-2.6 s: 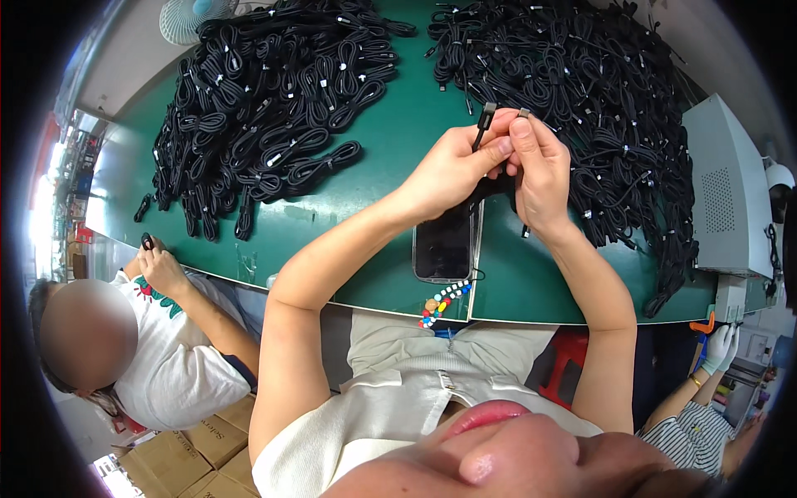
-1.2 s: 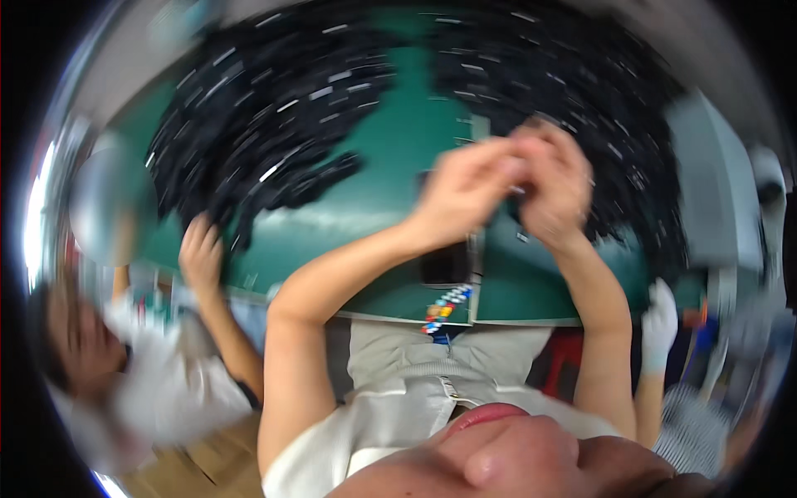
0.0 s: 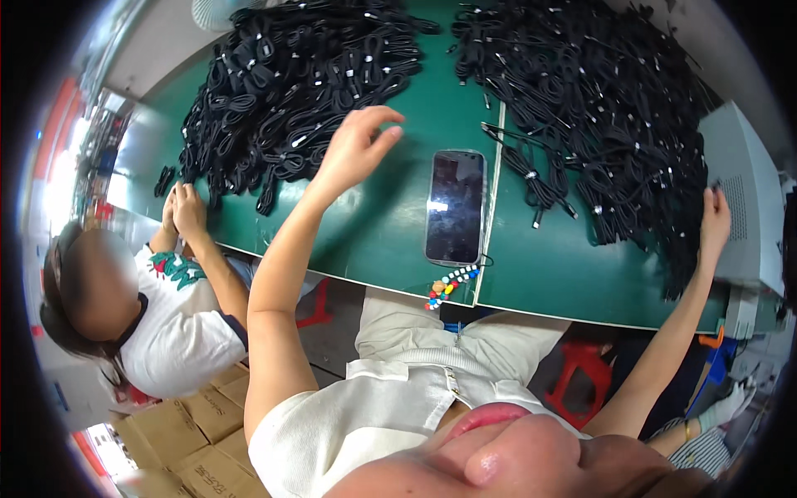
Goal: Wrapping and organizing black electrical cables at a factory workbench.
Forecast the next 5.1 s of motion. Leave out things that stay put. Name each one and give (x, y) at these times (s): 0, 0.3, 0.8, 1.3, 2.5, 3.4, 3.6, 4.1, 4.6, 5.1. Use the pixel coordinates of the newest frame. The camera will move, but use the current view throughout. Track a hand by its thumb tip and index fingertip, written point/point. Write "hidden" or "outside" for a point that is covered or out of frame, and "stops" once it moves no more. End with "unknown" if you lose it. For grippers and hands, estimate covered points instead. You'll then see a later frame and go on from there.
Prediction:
coiled black cable: (304, 143) (304, 145) (381, 128) (493, 166) (475, 184) (486, 181) (486, 185) (486, 203) (480, 211) (479, 208)
left hand: (397, 132)/(400, 121) (325, 132)/(317, 122) (359, 116)/(372, 97) (473, 180)/(481, 138) (475, 190)/(486, 180) (480, 204)/(483, 193) (481, 201)/(482, 190) (476, 187)/(493, 184) (479, 202)/(494, 187) (481, 200)/(492, 195)
right hand: (707, 191)/(716, 189) (678, 148)/(705, 126) (509, 187)/(508, 157) (491, 200)/(505, 168) (469, 224)/(489, 186) (476, 212)/(496, 176) (487, 211)/(505, 180) (507, 195)/(506, 175) (495, 214)/(497, 178) (497, 210)/(497, 187)

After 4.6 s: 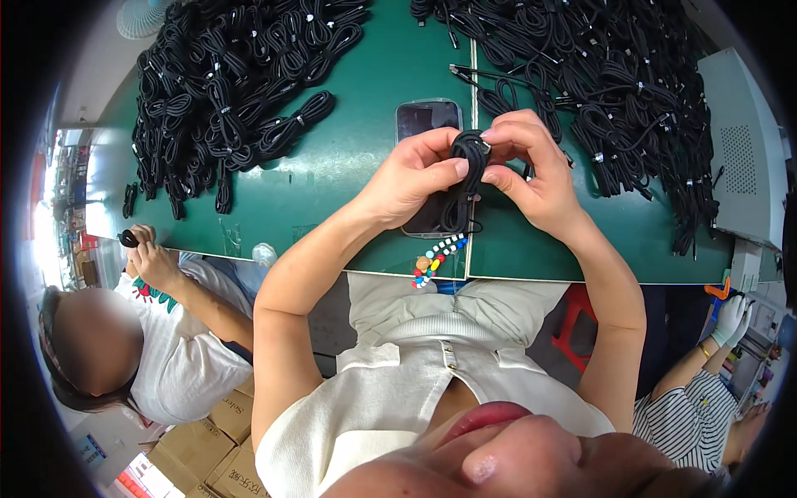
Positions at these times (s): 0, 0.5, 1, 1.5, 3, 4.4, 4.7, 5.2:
coiled black cable: (464, 181) (464, 177) (455, 180) (462, 191) (439, 126) (376, 118) (461, 181) (474, 204)
left hand: (463, 161)/(480, 141) (465, 159)/(479, 151) (469, 146)/(482, 148) (492, 160)/(511, 165) (435, 111)/(451, 119) (354, 73)/(385, 103) (487, 193)/(495, 186) (497, 180)/(507, 200)
right hand: (484, 175)/(484, 131) (486, 169)/(484, 142) (477, 179)/(484, 161) (555, 116)/(559, 109) (492, 164)/(490, 140) (472, 206)/(484, 199) (523, 143)/(516, 133) (509, 156)/(486, 148)

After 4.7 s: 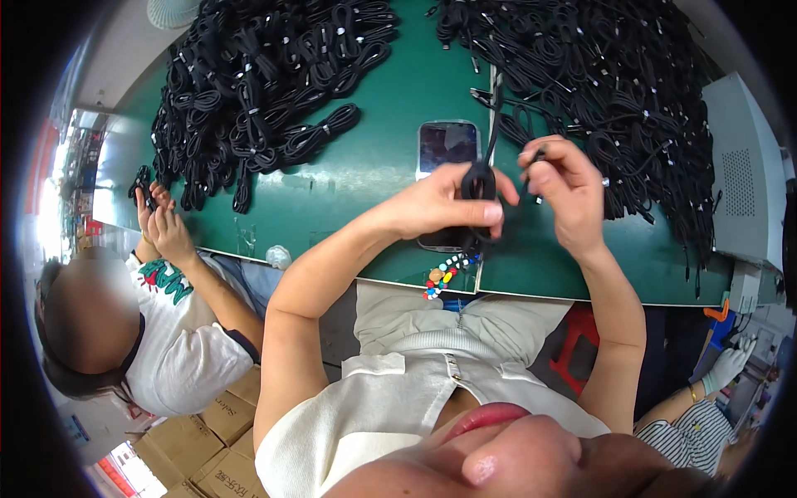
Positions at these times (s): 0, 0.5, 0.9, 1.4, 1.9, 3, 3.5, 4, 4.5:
coiled black cable: (478, 199) (489, 221) (482, 231) (499, 258) (489, 266) (726, 201) hidden hidden hidden
coiled black cable: (324, 129) (324, 129) (324, 129) (324, 129) (324, 129) (323, 130) (440, 156) (486, 178) (483, 202)
left hand: (501, 211)/(508, 206) (511, 200)/(519, 219) (502, 199)/(506, 219) (506, 207)/(508, 248) (489, 202)/(499, 227) (335, 129)/(322, 104) (433, 142)/(448, 124) (481, 186)/(479, 175) (481, 201)/(469, 192)
right hand: (536, 167)/(530, 158) (524, 178)/(503, 170) (520, 183)/(492, 185) (496, 180)/(475, 171) (502, 194)/(496, 183) (772, 178)/(761, 153) (576, 140)/(573, 115) (494, 183)/(496, 151) (487, 202)/(496, 166)

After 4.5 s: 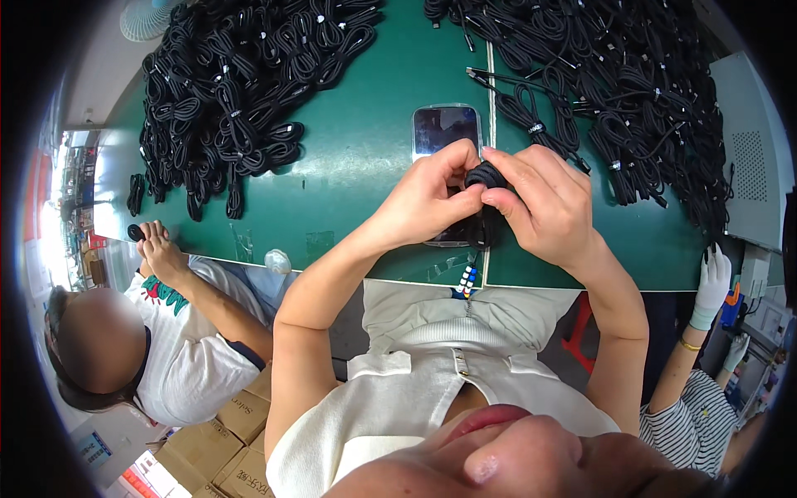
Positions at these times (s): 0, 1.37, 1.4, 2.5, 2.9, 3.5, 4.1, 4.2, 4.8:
coiled black cable: (486, 193) (508, 244) (505, 241) (481, 149) (482, 150) (451, 149) (503, 200) (525, 226) (519, 236)
left hand: (484, 192)/(469, 182) (512, 215)/(518, 218) (511, 214)/(518, 216) (458, 153)/(452, 128) (433, 137)/(429, 110) (370, 84)/(370, 52) (467, 136)/(475, 158) (496, 172)/(505, 181) (482, 184)/(498, 165)
right hand: (490, 194)/(497, 154) (575, 100)/(549, 95) (570, 99)/(543, 94) (497, 148)/(485, 123) (473, 185)/(507, 114) (437, 191)/(465, 109) (569, 195)/(545, 109) (556, 192)/(497, 148) (547, 203)/(481, 170)

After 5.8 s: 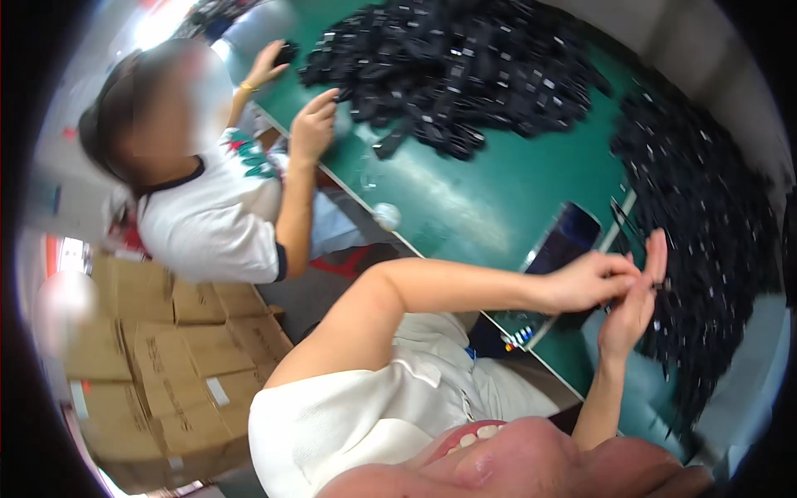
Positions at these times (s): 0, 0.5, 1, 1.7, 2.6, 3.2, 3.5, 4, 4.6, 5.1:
coiled black cable: (633, 289) (613, 286) (726, 371) hidden hidden hidden hidden hidden hidden hidden
coiled black cable: hidden hidden hidden (484, 105) (615, 270) (618, 270) (618, 267) (603, 285) (569, 275) (586, 283)
left hand: (634, 289)/(638, 289) (626, 287)/(630, 287) (605, 338)/(649, 265) (490, 117)/(474, 102) (618, 274)/(618, 272) (621, 271)/(616, 261) (616, 276)/(609, 258) (618, 285)/(611, 278) (617, 239)/(614, 252) (618, 270)/(613, 274)
right hand: (652, 276)/(656, 237) (652, 287)/(632, 251) (759, 391)/(745, 361) (703, 294)/(717, 277) (637, 260)/(629, 245) (647, 258)/(636, 244) (641, 256)/(630, 249) (646, 260)/(631, 247) (614, 251)/(619, 252) (659, 258)/(659, 255)

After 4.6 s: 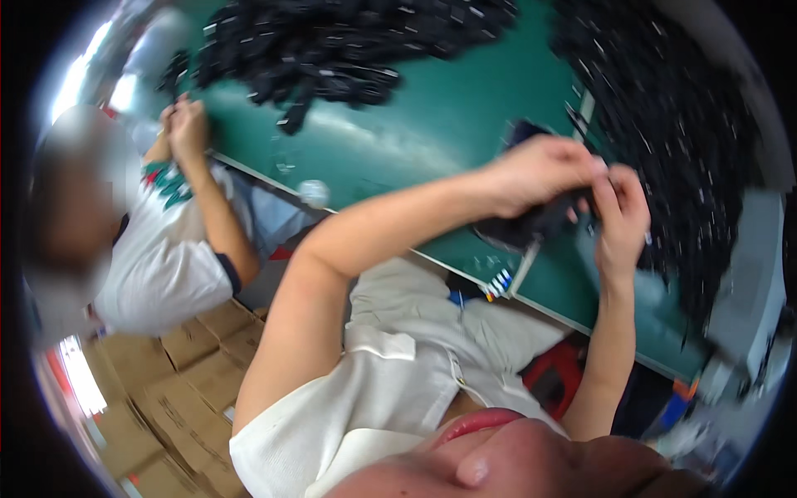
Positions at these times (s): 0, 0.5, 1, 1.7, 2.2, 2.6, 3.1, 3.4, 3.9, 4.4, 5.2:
coiled black cable: (548, 214) (570, 222) (572, 201) (583, 153) (593, 168) (594, 177) (581, 186) (564, 214) (578, 231) (568, 226) (587, 219)
left hand: (598, 167)/(597, 182) (606, 204)/(599, 207) (595, 176)/(597, 187) (580, 146)/(579, 126) (575, 173)/(606, 161) (570, 182)/(580, 172) (568, 187)/(565, 181) (562, 136)/(555, 132) (586, 137)/(583, 131) (593, 173)/(582, 173) (595, 204)/(589, 202)
right hand: (597, 181)/(601, 180) (651, 185)/(650, 181) (655, 177)/(646, 167) (578, 210)/(583, 188) (614, 192)/(599, 182) (607, 199)/(598, 184) (615, 195)/(599, 152) (599, 197)/(573, 156) (599, 192)/(559, 163) (626, 176)/(553, 149) (621, 193)/(609, 172)

